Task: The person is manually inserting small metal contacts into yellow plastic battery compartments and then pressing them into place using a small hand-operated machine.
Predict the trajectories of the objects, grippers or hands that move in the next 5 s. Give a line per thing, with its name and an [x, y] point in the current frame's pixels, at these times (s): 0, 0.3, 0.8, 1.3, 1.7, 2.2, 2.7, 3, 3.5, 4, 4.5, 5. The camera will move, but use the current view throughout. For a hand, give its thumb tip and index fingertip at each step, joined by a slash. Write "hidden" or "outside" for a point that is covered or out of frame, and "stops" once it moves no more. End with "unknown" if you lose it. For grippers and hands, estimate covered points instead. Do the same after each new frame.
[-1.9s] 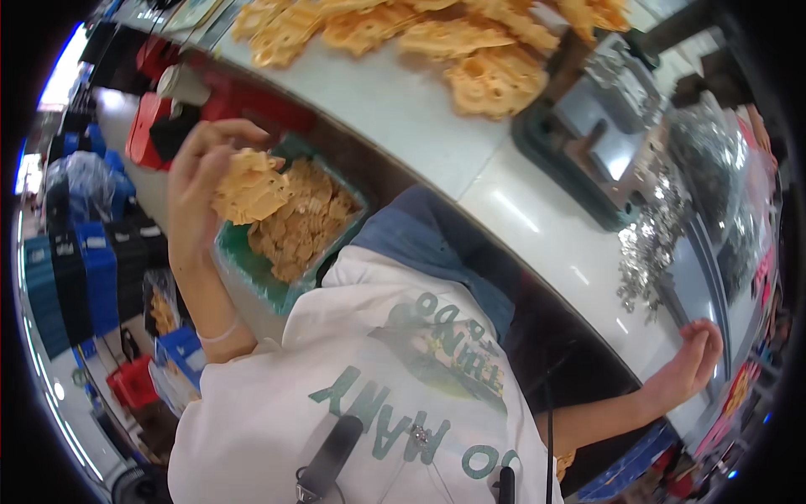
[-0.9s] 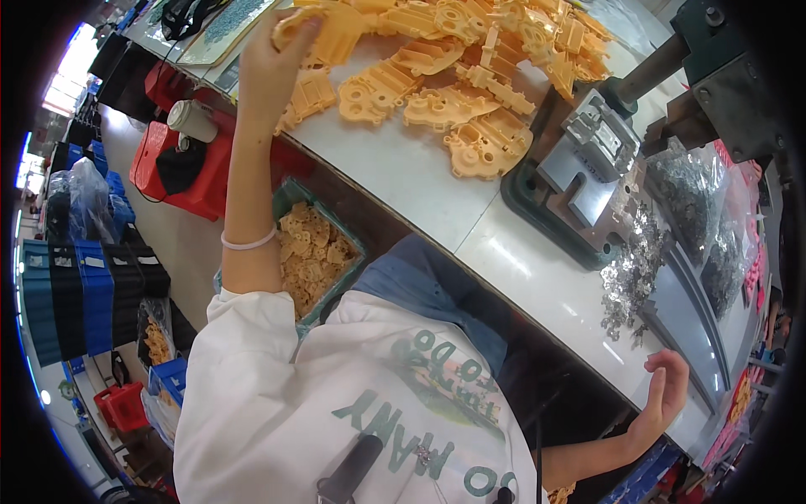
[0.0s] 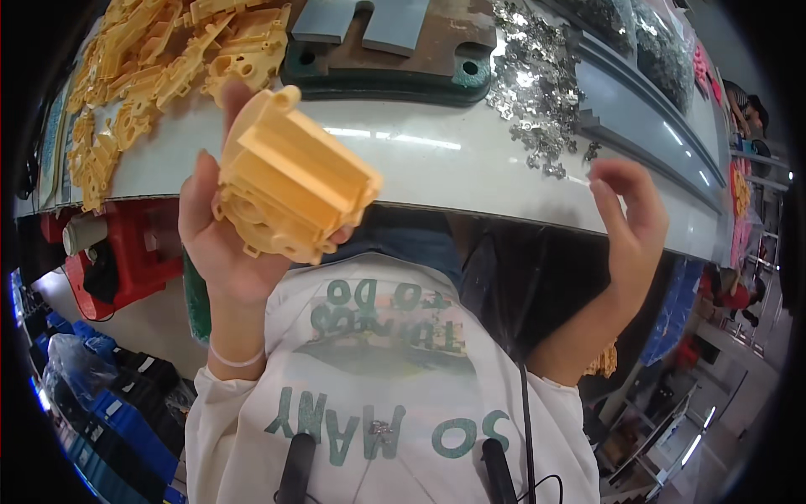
yellow plastic battery compartment: [292, 179] [345, 176] [377, 168] [393, 173] [388, 173] [403, 172] [404, 166] [388, 164] [385, 170] [384, 174] [385, 178] [340, 189]
metal spring contact: hidden hidden hidden hidden [581, 108] [571, 125] [516, 153] [477, 155] [448, 160] [447, 165] [456, 177] [448, 176]
left hand: [188, 165]/[253, 89] [257, 138]/[337, 64] [298, 81]/[383, 37] [325, 118]/[395, 74] [317, 122]/[391, 77] [326, 134]/[394, 79] [330, 103]/[369, 84] [326, 110]/[365, 76] [330, 121]/[362, 75] [335, 135]/[362, 80] [337, 160]/[357, 95] [272, 202]/[296, 89]
right hand: [599, 187]/[602, 167] [558, 133]/[551, 120] [586, 112]/[583, 100] [600, 105]/[599, 94] [589, 109]/[591, 93] [578, 142]/[573, 111] [527, 183]/[523, 139] [473, 197]/[496, 165] [450, 187]/[458, 160] [445, 188]/[463, 148] [442, 244]/[462, 187] [435, 229]/[435, 187]

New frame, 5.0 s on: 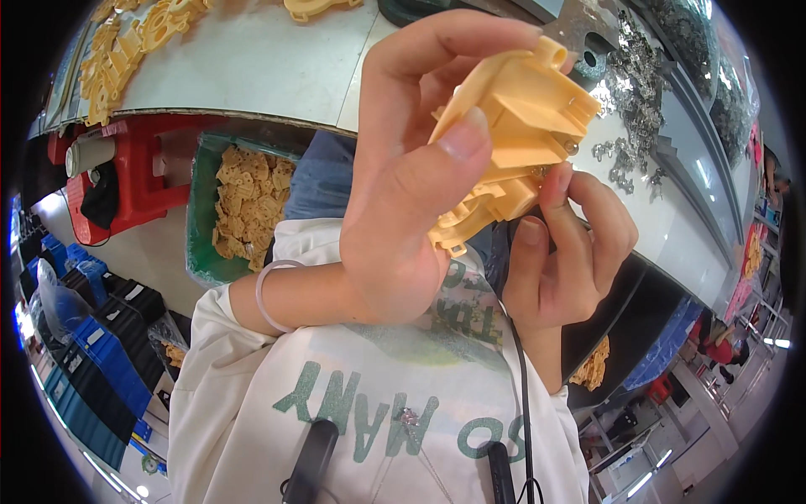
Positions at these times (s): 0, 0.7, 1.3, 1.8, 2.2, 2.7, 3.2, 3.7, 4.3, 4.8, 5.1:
yellow plastic battery compartment: [514, 141] [426, 107] [456, 122] [458, 116] [456, 119] [495, 138] [535, 167] [527, 154] [530, 157] [531, 149] [534, 158]
metal spring contact: [554, 159] [483, 116] [507, 139] [510, 133] [507, 133] [542, 167] [571, 193] hidden hidden hidden hidden
metal spring contact: hidden hidden hidden hidden [658, 51] [616, 167] [590, 171] [575, 156] stops
left hand: [399, 126]/outside [346, 64]/outside [401, 79]/[427, 36] [404, 74]/[424, 34] [408, 69]/[431, 38] [450, 83]/[475, 42] [511, 176]/[508, 74] [507, 175]/[510, 73] [506, 184]/[531, 85] [520, 179]/[523, 73] [526, 190]/[532, 82]
right hand: [521, 211]/[543, 167] [643, 165]/[650, 139] [635, 122]/[636, 115] [630, 62]/[625, 52] [671, 66]/[670, 58] [633, 184]/[612, 139] [573, 192]/[612, 166] [565, 187]/[596, 170] [579, 164]/[601, 145] [576, 172]/[599, 158] [577, 165]/[596, 153]

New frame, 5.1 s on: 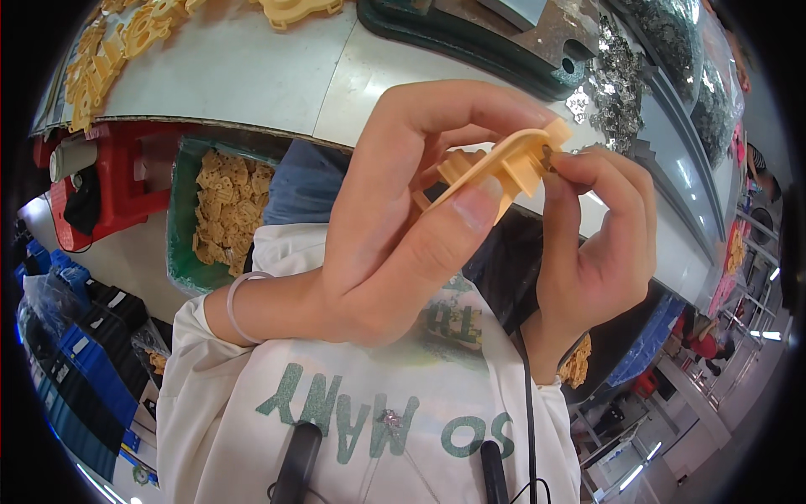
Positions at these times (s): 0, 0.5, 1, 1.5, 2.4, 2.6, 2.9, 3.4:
yellow plastic battery compartment: [504, 170] [506, 171] [493, 156] [441, 93] outside stops
metal spring contact: [549, 159] [550, 164] [539, 153] [544, 47] hidden hidden hidden hidden
left hand: [494, 204]/[505, 93] [497, 203]/[511, 107] [474, 180]/[489, 93] [364, 10]/outside outside outside outside outside
right hand: [551, 172]/[571, 160] [551, 168]/[577, 158] [543, 149]/[570, 145] [480, 194]/[464, 147] outside outside outside [739, 78]/[716, 52]

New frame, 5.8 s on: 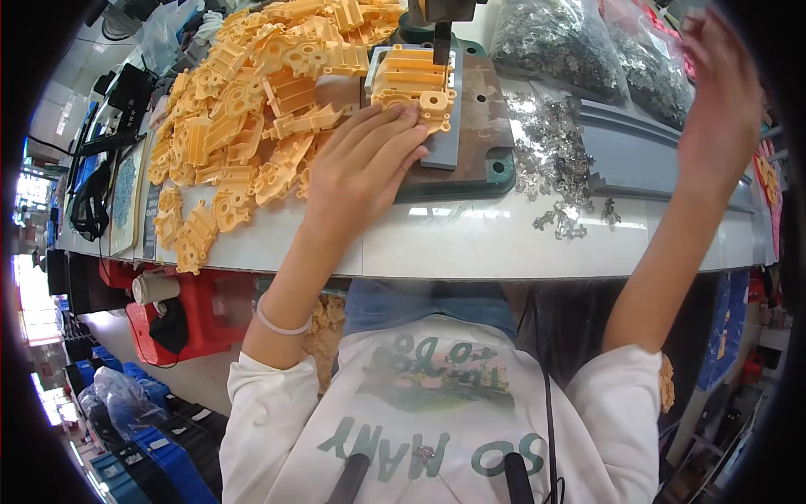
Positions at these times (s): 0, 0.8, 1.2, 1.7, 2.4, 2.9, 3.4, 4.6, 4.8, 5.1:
yellow plastic battery compartment: [413, 88] [281, 273] hidden hidden hidden hidden hidden hidden hidden hidden
yellow plastic battery compartment: [195, 237] [195, 237] [195, 237] [183, 240] [362, 345] [392, 275] [403, 260] [421, 275] [426, 272] [412, 282]
metal spring contact: hidden hidden hidden hidden hidden hidden [565, 220] [554, 214] [501, 251] [479, 245]
left hand: [420, 147]/[422, 127] [297, 323]/[278, 325] [206, 315]/[190, 308] [193, 256]/[174, 251] [334, 316]/[359, 274] [371, 279]/[388, 227] [377, 268]/[380, 190] [352, 240]/[400, 204] [338, 239]/[394, 174] [318, 283]/[375, 206]

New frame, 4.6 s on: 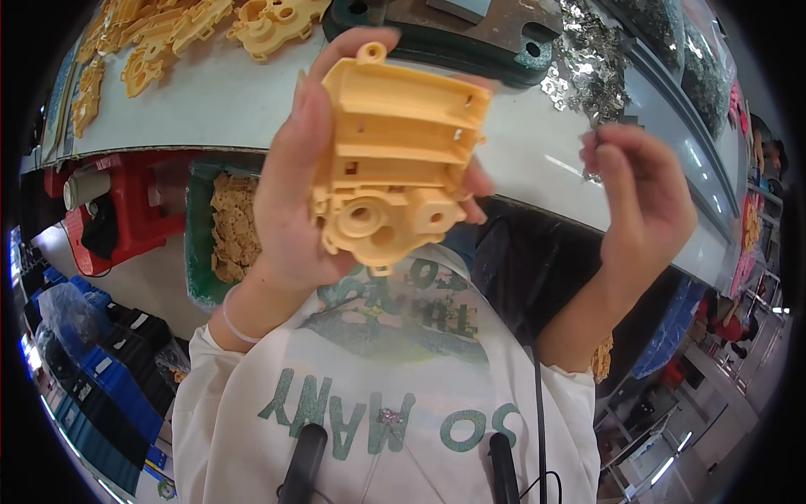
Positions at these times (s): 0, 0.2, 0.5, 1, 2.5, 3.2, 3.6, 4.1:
yellow plastic battery compartment: [401, 157] [417, 153] [397, 161] [375, 164] [354, 138] [356, 118] [353, 121] [337, 123]
metal spring contact: [596, 139] [536, 158] [502, 137] [493, 134] [401, 127] [402, 117] [399, 118] [392, 115]
left hand: [283, 79]/[385, 37] [253, 71]/outside [196, 155]/[342, 13] [193, 156]/[334, 14] [221, 106]/[313, 46] [225, 91]/[324, 41] [220, 100]/[319, 50] [223, 96]/[318, 49]
right hand: [601, 150]/[606, 134] [537, 201]/[564, 155] [492, 179]/[527, 132] [485, 169]/[517, 136] [620, 90]/[617, 74] [595, 108]/[596, 96] [581, 36]/[584, 28] [579, 38]/[579, 28]

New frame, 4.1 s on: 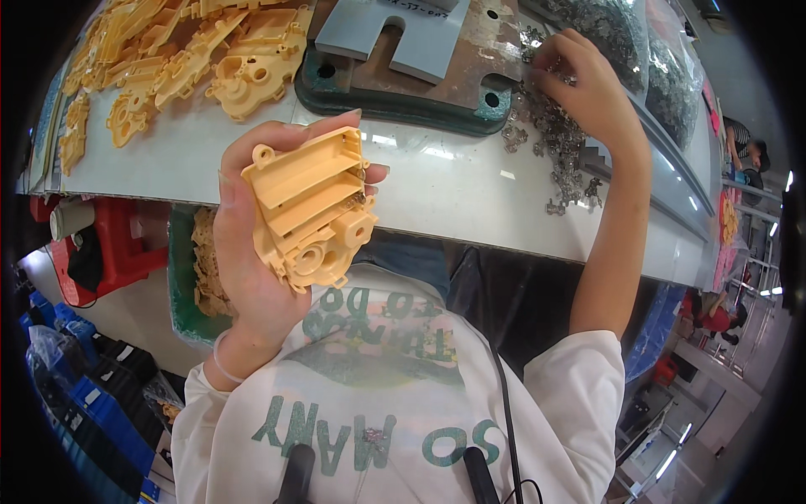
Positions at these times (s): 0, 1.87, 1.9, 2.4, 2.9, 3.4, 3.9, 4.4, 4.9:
right hand: [541, 75]/[542, 64] [572, 80]/[572, 84] [572, 80]/[570, 84] [566, 90]/[556, 71] [578, 85]/[580, 68] [564, 103]/[560, 85] [564, 108]/[566, 94] [557, 100]/[556, 86] [572, 84]/[572, 67]

